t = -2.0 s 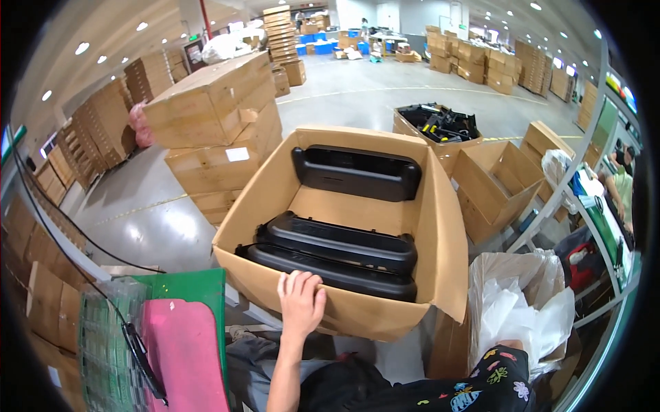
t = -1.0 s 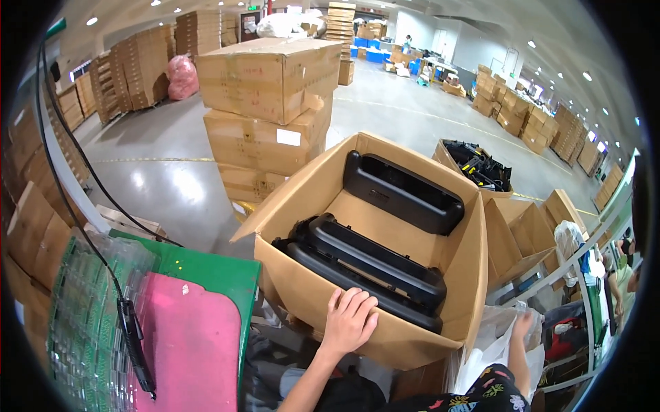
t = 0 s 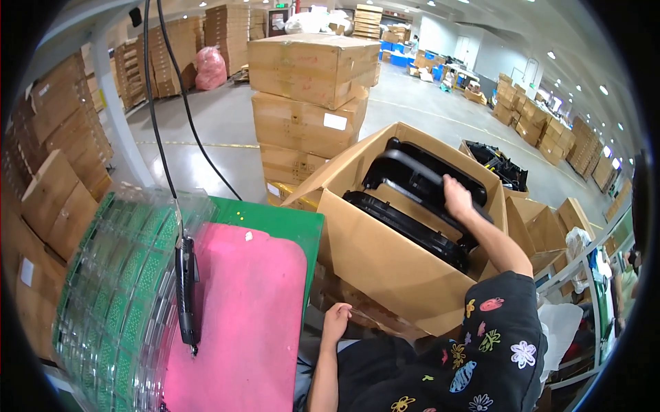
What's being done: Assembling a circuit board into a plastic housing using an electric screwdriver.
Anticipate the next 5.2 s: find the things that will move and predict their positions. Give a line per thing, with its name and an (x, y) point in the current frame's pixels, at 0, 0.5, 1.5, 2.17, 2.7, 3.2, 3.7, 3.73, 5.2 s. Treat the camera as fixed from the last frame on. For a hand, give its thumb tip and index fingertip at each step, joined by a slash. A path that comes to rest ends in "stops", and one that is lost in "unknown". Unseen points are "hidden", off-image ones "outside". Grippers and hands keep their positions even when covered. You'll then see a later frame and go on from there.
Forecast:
black plastic housing: (425, 187) (344, 228) (254, 352) stops
green circuit board: hidden hidden (77, 265) (85, 312) (184, 373) (242, 380) (235, 368) (235, 368) (245, 372)
left hand: (345, 307)/(351, 307) (396, 376)/(405, 371) (214, 391)/(207, 386) (195, 390)/(165, 382) (203, 399)/(161, 384) (256, 408)/(217, 385) (253, 401)/(215, 379) (254, 401)/(215, 379) (264, 406)/(226, 384)
right hand: (450, 196)/(448, 183) (395, 163)/(376, 160) (101, 266)/(92, 259) (95, 287)/(78, 294) (180, 335)/(166, 345) (285, 352)/(237, 335) (268, 343)/(227, 334) (268, 343)/(227, 334) (280, 346)/(240, 338)

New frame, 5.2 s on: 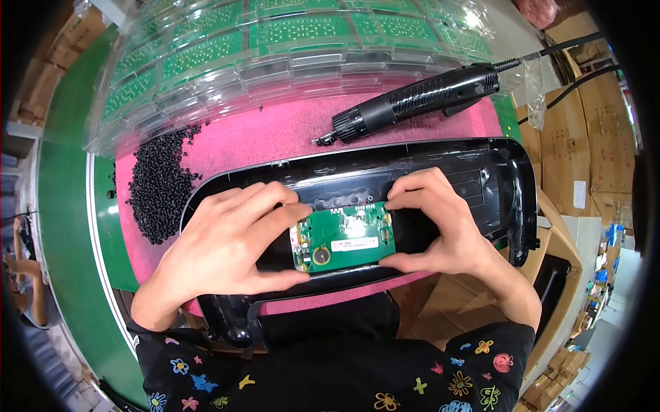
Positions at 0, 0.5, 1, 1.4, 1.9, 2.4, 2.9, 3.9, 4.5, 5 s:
green circuit board: (343, 238) (337, 217) stops
black electric screwdriver: (415, 102) (415, 102) (415, 102) (415, 102) (429, 101) (421, 70) (459, 181) (519, 233) (503, 224) (485, 204)
left hand: (294, 275)/(302, 213) (292, 258)/(296, 196) (290, 254)/(298, 192) (304, 251)/(302, 192) (205, 183)/(199, 165) (194, 165)/(195, 156) (274, 203)/(263, 190) (282, 214)/(276, 196) (278, 235)/(307, 220) (269, 228)/(304, 214)
right hand: (392, 257)/(391, 208) (385, 239)/(384, 184) (387, 238)/(386, 185) (393, 235)/(392, 176) (482, 79)/(479, 58) (440, 36)/outside (596, 255)/(560, 60) unknown

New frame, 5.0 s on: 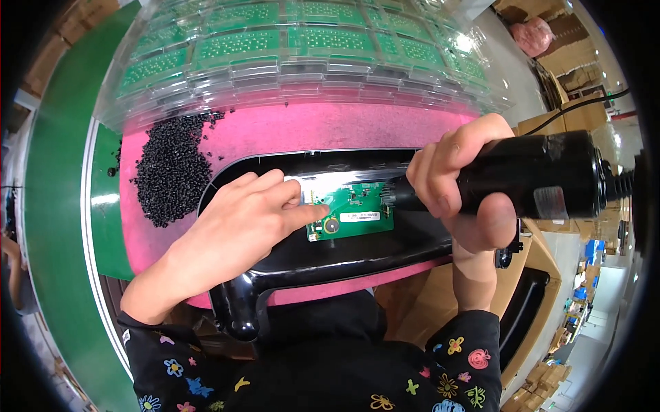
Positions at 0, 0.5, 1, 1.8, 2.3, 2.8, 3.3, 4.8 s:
black electric screwdriver: (495, 181) (489, 283) (460, 293) (457, 257) (417, 202) (409, 189) (433, 288) (349, 309)
left hand: (282, 221)/(318, 209) (321, 225)/(347, 198) (329, 251)/(342, 210) (312, 229)/(334, 185) (301, 212)/(315, 186) (293, 215)/(314, 181) (324, 244)/(345, 204) (310, 206)/(305, 194)
right hand: (500, 204)/(454, 146) (584, 333)/(567, 244) (583, 348)/(576, 271) (574, 311)/(533, 208) (434, 242)/(388, 154) (376, 245)/(348, 146) (575, 344)/(533, 246) (396, 399)/(351, 272)

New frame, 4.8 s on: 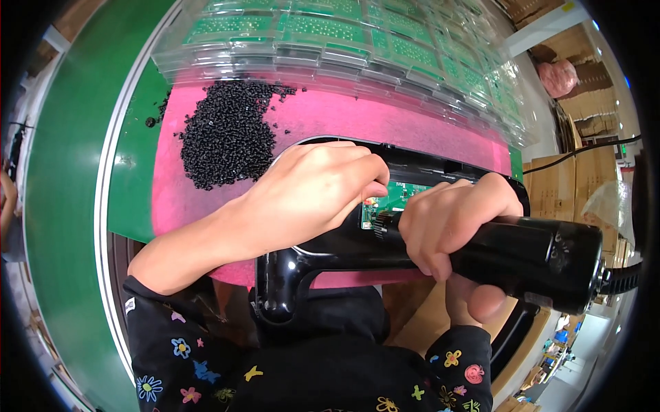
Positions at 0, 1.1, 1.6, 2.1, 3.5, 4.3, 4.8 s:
black plastic housing: (392, 211) (392, 211) (392, 211) (392, 211) (446, 197) hidden hidden
green circuit board: (395, 205) (395, 205) (395, 205) (395, 205) (350, 223) hidden hidden
black electric screwdriver: (490, 249) (508, 270) (532, 238) (533, 242) hidden (520, 157) (520, 157)
black plastic housing: hidden hidden hidden hidden hidden (497, 322) (480, 322)
left hand: (375, 192)/(373, 180) (368, 234)/(365, 215) (373, 216)/(370, 204) (362, 218)/(366, 207) (213, 220)/(207, 194) (140, 21)/(142, 10) unknown
right hand: (482, 351)/(455, 238) (567, 350)/(573, 271) (576, 264)/(544, 208) (543, 278)/(513, 212) (459, 411)/(485, 394) (541, 282)/(550, 282) (464, 312)/(471, 312)

